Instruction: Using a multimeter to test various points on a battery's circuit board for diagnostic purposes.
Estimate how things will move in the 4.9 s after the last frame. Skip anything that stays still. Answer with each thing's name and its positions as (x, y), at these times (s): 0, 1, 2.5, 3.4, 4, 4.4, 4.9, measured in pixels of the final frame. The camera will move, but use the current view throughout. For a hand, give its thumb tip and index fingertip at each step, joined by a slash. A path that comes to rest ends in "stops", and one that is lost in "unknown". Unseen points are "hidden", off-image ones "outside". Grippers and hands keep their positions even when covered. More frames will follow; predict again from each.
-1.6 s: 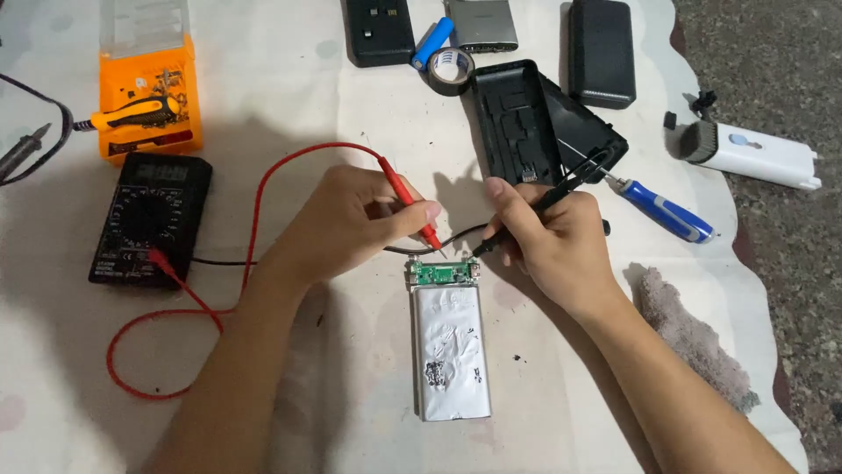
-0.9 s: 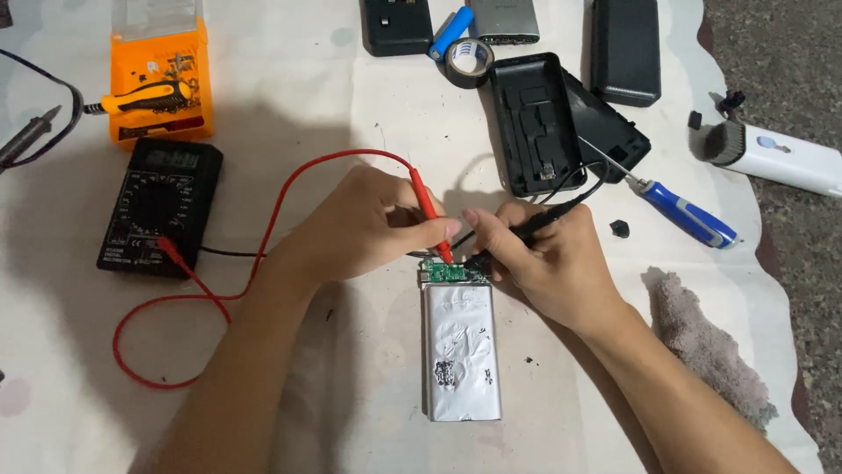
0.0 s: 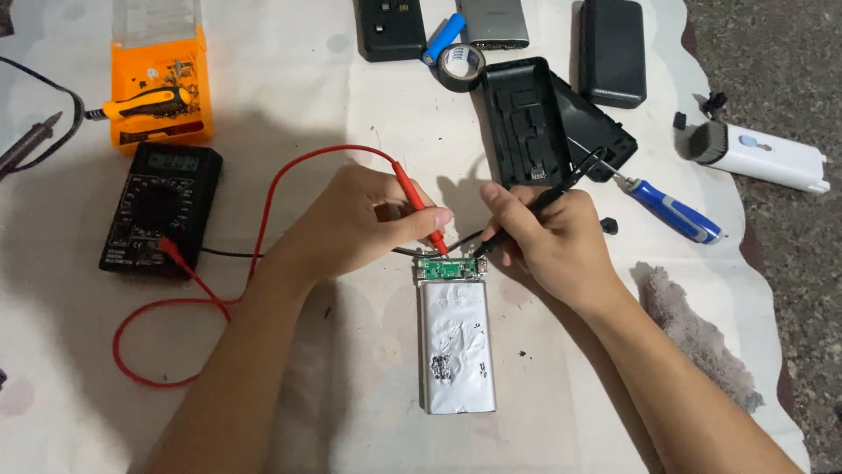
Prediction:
red multimeter probe: (417, 203) (381, 201) (407, 192) (433, 205) stops
black multimeter probe: (522, 219) (525, 211) (561, 190) (534, 213) (531, 218) stops
left hand: (444, 223)/(434, 238) (410, 223)/(415, 233) (440, 205)/(439, 221) (462, 219)/(462, 235) (463, 228)/(454, 249) stops
right hand: (484, 192)/(481, 243) (482, 189)/(460, 212) (528, 158)/(508, 193) (497, 186)/(501, 239) (492, 197)/(498, 247) stops

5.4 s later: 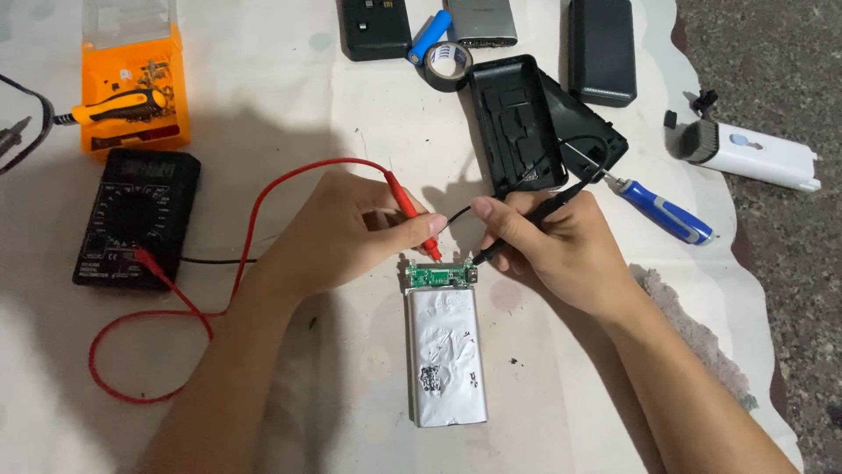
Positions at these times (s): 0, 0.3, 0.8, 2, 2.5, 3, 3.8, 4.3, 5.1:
red multimeter probe: (410, 212) (408, 216) (413, 223) (408, 210) (422, 215) (425, 219) stops
black multimeter probe: (521, 224) (519, 226) (525, 243) (541, 214) (532, 221) (530, 215) stops
left hand: (440, 224)/(433, 247) (440, 229)/(432, 248) (442, 235)/(420, 259) (439, 222)/(435, 243) (449, 226)/(440, 251) (452, 234)/(440, 253) (447, 241)/(451, 249) (448, 240)/(453, 248) (445, 233)/(451, 252)
right hand: (482, 204)/(487, 253) (481, 207)/(488, 257) (469, 223)/(475, 257) (507, 180)/(520, 253) (493, 193)/(512, 262) (490, 188)/(499, 255) (489, 186)/(489, 233) (478, 194)/(481, 243) (477, 193)/(479, 239)

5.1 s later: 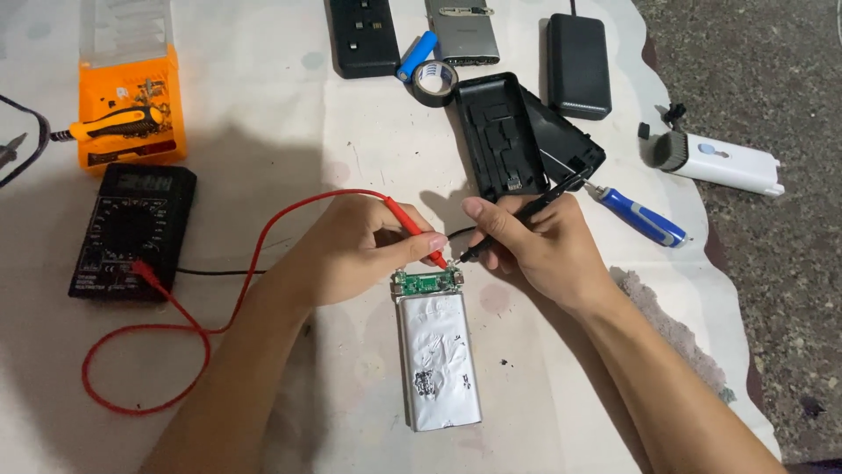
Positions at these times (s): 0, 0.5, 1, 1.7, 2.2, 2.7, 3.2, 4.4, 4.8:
red multimeter probe: (413, 229) (415, 227) (414, 227) (413, 229) (413, 226) (415, 228) (407, 218) (361, 216) (363, 218)
black multimeter probe: (509, 224) (506, 223) (508, 221) (507, 226) (509, 221) (507, 223) (509, 223) (464, 239) (465, 243)
left hand: (434, 239)/(440, 257) (432, 239)/(439, 252) (436, 240)/(441, 250) (431, 239)/(438, 254) (431, 239)/(438, 252) (431, 238)/(439, 253) (428, 232)/(431, 242) (385, 233)/(374, 258) (382, 237)/(370, 256)
right hand: (463, 200)/(466, 244) (464, 197)/(465, 238) (467, 199)/(467, 241) (467, 194)/(466, 240) (470, 195)/(469, 238) (466, 196)/(468, 242) (472, 197)/(472, 242) (423, 237)/(426, 261) (422, 245)/(426, 268)

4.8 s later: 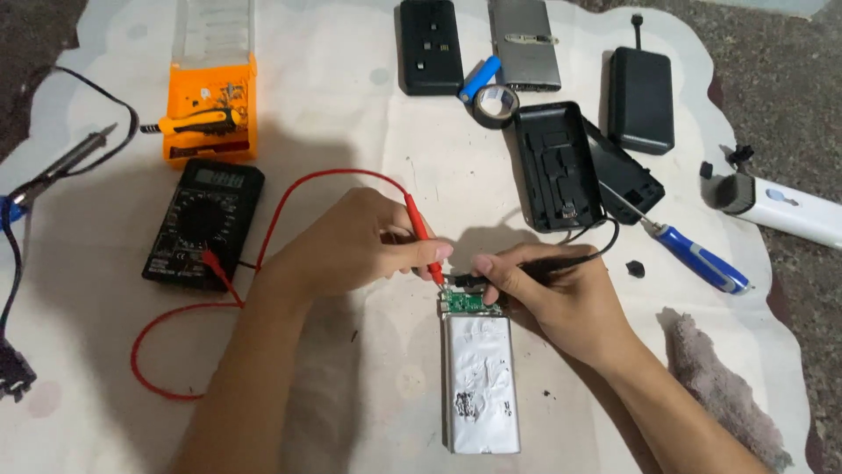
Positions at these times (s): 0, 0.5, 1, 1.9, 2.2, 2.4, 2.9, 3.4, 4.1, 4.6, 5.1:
red multimeter probe: (422, 234) (424, 234) (428, 233) (464, 248) (462, 246) (461, 246) (457, 246) (461, 248) (461, 248) (459, 239) (462, 240)
black multimeter probe: (521, 269) (514, 275) (530, 270) (551, 262) (552, 262) (552, 262) (558, 257) (564, 249) (554, 253) (570, 253) (572, 257)
left hand: (439, 255)/(424, 272) (442, 255)/(434, 261) (443, 258)/(431, 266) (480, 266)/(490, 271) (479, 263)/(487, 268) (478, 264)/(482, 268) (479, 263)/(481, 268) (486, 270)/(490, 268) (487, 268)/(485, 268) (484, 255)/(481, 270) (489, 252)/(481, 268)
right hand: (478, 267)/(478, 289) (472, 272)/(472, 292) (484, 274)/(485, 290) (520, 235)/(512, 280) (520, 237)/(509, 280) (519, 237)/(508, 280) (533, 223)/(521, 269) (539, 208)/(528, 254) (523, 225)/(515, 269) (528, 222)/(533, 280) (530, 225)/(546, 284)

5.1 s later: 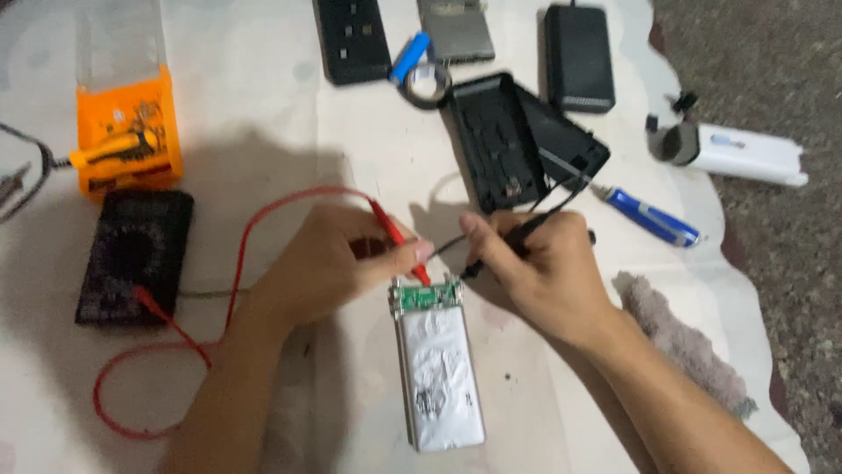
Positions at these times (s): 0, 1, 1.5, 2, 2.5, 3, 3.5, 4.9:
black multimeter probe: (508, 242) (496, 242) (492, 245) (488, 248) (464, 266) (468, 264) (493, 244) (489, 248)
left hand: (428, 247)/(423, 265) (428, 255)/(426, 268) (415, 241)/(413, 258) (409, 249)/(389, 279) (404, 246)/(395, 273) (405, 246)/(396, 271) (422, 252)/(421, 262) (428, 260)/(423, 267)
right hand: (461, 215)/(486, 273) (458, 223)/(468, 275) (458, 219)/(470, 280) (455, 223)/(462, 274) (421, 253)/(426, 290) (423, 254)/(431, 291) (470, 211)/(469, 261) (456, 227)/(463, 276)

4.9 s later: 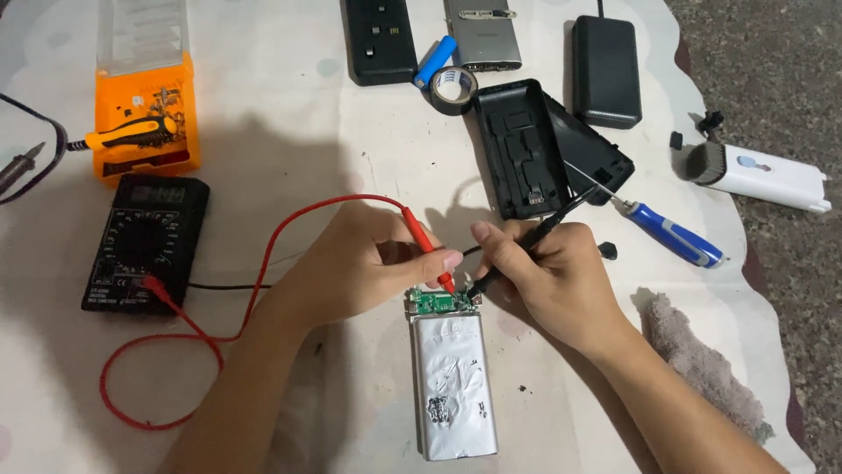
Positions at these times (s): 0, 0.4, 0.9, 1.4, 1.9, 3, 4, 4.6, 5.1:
red multimeter probe: (425, 245) (427, 248) (425, 250) (427, 250) (428, 251) (411, 250) stops
black multimeter probe: (512, 254) (512, 255) (513, 257) (511, 257) (512, 255) (507, 259) (496, 265) (507, 255) (507, 256)
left hand: (449, 263)/(443, 270) (449, 269)/(447, 276) (449, 271)/(446, 276) (451, 273)/(444, 275) (450, 273)/(443, 277) (435, 270)/(419, 282) (429, 269)/(411, 286) (432, 258)/(418, 276) (435, 260)/(420, 282)
right hand: (479, 230)/(483, 281) (476, 231)/(483, 282) (480, 233)/(482, 284) (479, 233)/(483, 284) (477, 233)/(478, 282) (469, 235)/(475, 283) (446, 251)/(455, 296) (473, 226)/(477, 274) (473, 228)/(479, 279)

